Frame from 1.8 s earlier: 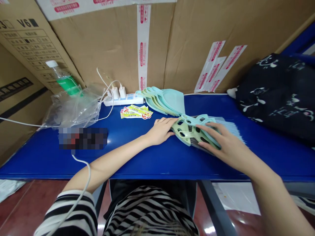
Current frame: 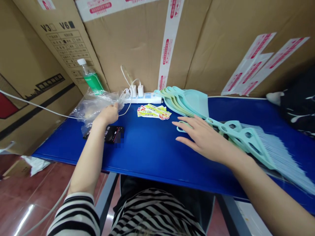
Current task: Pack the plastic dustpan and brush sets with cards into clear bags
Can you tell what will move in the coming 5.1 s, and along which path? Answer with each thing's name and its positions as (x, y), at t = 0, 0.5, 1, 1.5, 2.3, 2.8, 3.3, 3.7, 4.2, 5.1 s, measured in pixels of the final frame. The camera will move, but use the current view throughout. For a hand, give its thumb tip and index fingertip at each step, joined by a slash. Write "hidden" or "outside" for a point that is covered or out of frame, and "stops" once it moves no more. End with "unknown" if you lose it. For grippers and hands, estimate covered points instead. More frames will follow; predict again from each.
pile of green and blue brushes: (231, 139) (232, 139) (231, 140) (227, 132) (228, 135) stops
pile of clear plastic bags: (97, 108) (105, 107) (102, 107) (104, 105) stops
left hand: (119, 116)/(118, 107) (124, 112)/(121, 117) (130, 109)/(132, 110) (150, 139)/(152, 141) (151, 138)/(155, 139) (150, 138)/(154, 138) (151, 142)/(148, 145) (150, 140)/(157, 139) (150, 141)/(154, 141) (149, 142)/(154, 142)
right hand: (176, 136)/(169, 124) (177, 137)/(172, 124) (182, 136)/(176, 121) (192, 136)/(191, 120) (203, 130)/(201, 119) (203, 128)/(199, 121) (184, 138)/(182, 143) (181, 141)/(172, 139) (180, 142)/(174, 141) (183, 136)/(179, 138)

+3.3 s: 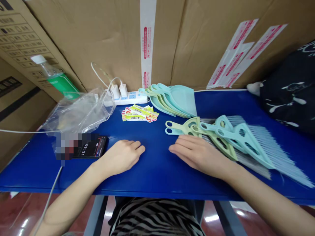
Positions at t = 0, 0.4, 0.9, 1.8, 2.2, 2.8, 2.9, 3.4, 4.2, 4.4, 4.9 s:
light blue dustpan: (182, 99) (182, 99) (182, 99) (182, 99) (179, 96) (177, 88) (168, 98) (153, 138) (152, 148) stops
light blue hand brush: (249, 142) (249, 142) (249, 142) (249, 142) (249, 142) (249, 142) (249, 142) (249, 142) (246, 142) (245, 137) (242, 137)
left hand: (138, 152)/(136, 157) (137, 150)/(144, 148) (137, 151)/(142, 151) (137, 153)/(142, 151) (136, 153)/(140, 152) (133, 146)/(139, 145) (131, 142)/(139, 138) (131, 138)/(133, 132) (128, 139)/(135, 132) (129, 138)/(138, 132) (117, 138)/(123, 136)
right hand: (172, 148)/(171, 152) (170, 151)/(160, 147) (169, 151)/(163, 149) (172, 144)/(168, 145) (181, 109)/(180, 110) (175, 108)/(173, 112) (168, 121)/(166, 126) (146, 164)/(149, 169) (207, 133)/(197, 129) (227, 137)/(220, 130) (224, 137)/(211, 130)

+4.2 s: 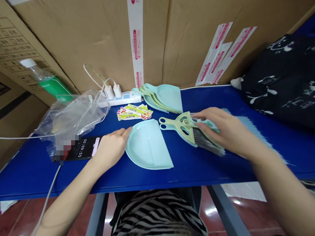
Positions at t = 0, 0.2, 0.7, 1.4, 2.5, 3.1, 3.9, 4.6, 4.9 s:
light blue dustpan: (148, 144) (148, 145) (147, 145) (148, 156) (150, 154) (153, 154) (152, 154) (150, 150) (149, 149)
light blue hand brush: (229, 130) (230, 127) (225, 127) (146, 140) (143, 147) (147, 147) (147, 147) (144, 146) (144, 146)
left hand: (124, 137)/(131, 131) (126, 136)/(134, 130) (114, 136)/(120, 135) (121, 151)/(120, 145) (122, 140)/(125, 146) (130, 145)/(132, 144) (132, 145)/(131, 143) (126, 144)/(129, 143) (125, 144)/(127, 143)
right hand: (196, 124)/(187, 122) (214, 127)/(208, 122) (210, 127)/(199, 122) (132, 148)/(129, 141) (143, 165)/(130, 145) (144, 164)/(131, 145) (144, 165)/(131, 146) (153, 138)/(144, 124) (169, 124)/(163, 113)

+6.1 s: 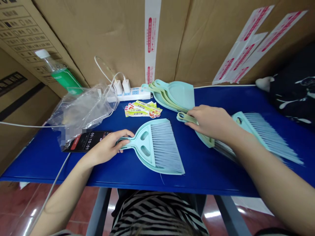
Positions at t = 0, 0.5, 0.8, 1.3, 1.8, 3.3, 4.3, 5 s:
yellow printed card: hidden hidden hidden (147, 109) (144, 109) (167, 145) stops
left hand: (132, 141)/(134, 141) (127, 136)/(132, 137) (125, 137)/(134, 139) (124, 139)/(133, 141) (123, 141)/(134, 141) (126, 139)/(135, 140) stops
right hand: (187, 121)/(189, 121) (186, 118)/(188, 115) (183, 116)/(187, 115) (159, 112)/(159, 111) (145, 115)/(141, 105) (171, 150)/(160, 141) (162, 163)/(157, 130) (165, 160)/(158, 127)

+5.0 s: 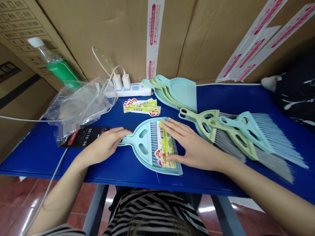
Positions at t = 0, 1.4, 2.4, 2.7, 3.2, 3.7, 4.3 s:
light blue dustpan: (154, 146) (158, 157) (163, 157) (163, 157) (163, 158) (163, 158) (170, 150)
light blue hand brush: (150, 143) (154, 152) (159, 152) (159, 152) (159, 152) (160, 153) (167, 144)
yellow printed card: (166, 146) (171, 159) (176, 160) (176, 160) (176, 161) (177, 162) (190, 154)
clear plastic bag: hidden hidden (82, 106) (82, 105) (84, 104) (86, 103) (107, 116)
left hand: (123, 136)/(133, 136) (126, 141)/(139, 141) (98, 115)/(101, 110) (98, 115)/(95, 108) (98, 113)/(98, 108) (89, 115)/(100, 109) (113, 136)/(129, 139)
right hand: (163, 158)/(157, 125) (173, 125)/(165, 130) (174, 127)/(168, 129) (174, 126)/(170, 132) (173, 126)/(174, 133) (174, 127)/(177, 135) (186, 117)/(194, 128)

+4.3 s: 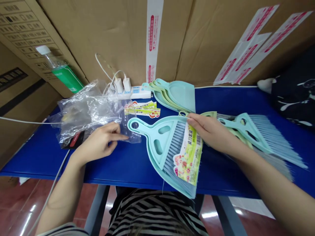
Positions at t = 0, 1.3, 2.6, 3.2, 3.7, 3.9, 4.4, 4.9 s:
light blue dustpan: (170, 151) (180, 159) (160, 161) (160, 159) (161, 157) (160, 157) (159, 144) (157, 141)
light blue hand brush: (166, 145) (173, 151) (155, 154) (155, 152) (156, 151) (156, 151) (155, 142) (152, 139)
yellow printed card: (188, 154) (193, 159) (173, 163) (172, 161) (173, 160) (173, 160) (173, 144) (170, 140)
clear plastic bag: (109, 118) (123, 138) (132, 141) (130, 146) (130, 149) (130, 149) (135, 148) (136, 145)
left hand: (114, 137)/(130, 140) (129, 145)/(134, 143) (137, 146)/(141, 148) (114, 129)/(116, 127) (125, 134)/(117, 127) (126, 136)/(119, 128) (123, 135)/(118, 128) (123, 133)/(117, 127)
right hand: (184, 119)/(193, 129) (187, 124)/(196, 134) (172, 129)/(174, 135) (173, 129)/(172, 131) (174, 125)/(177, 127) (172, 125)/(175, 126) (173, 123)/(169, 116) (172, 129)/(175, 110)

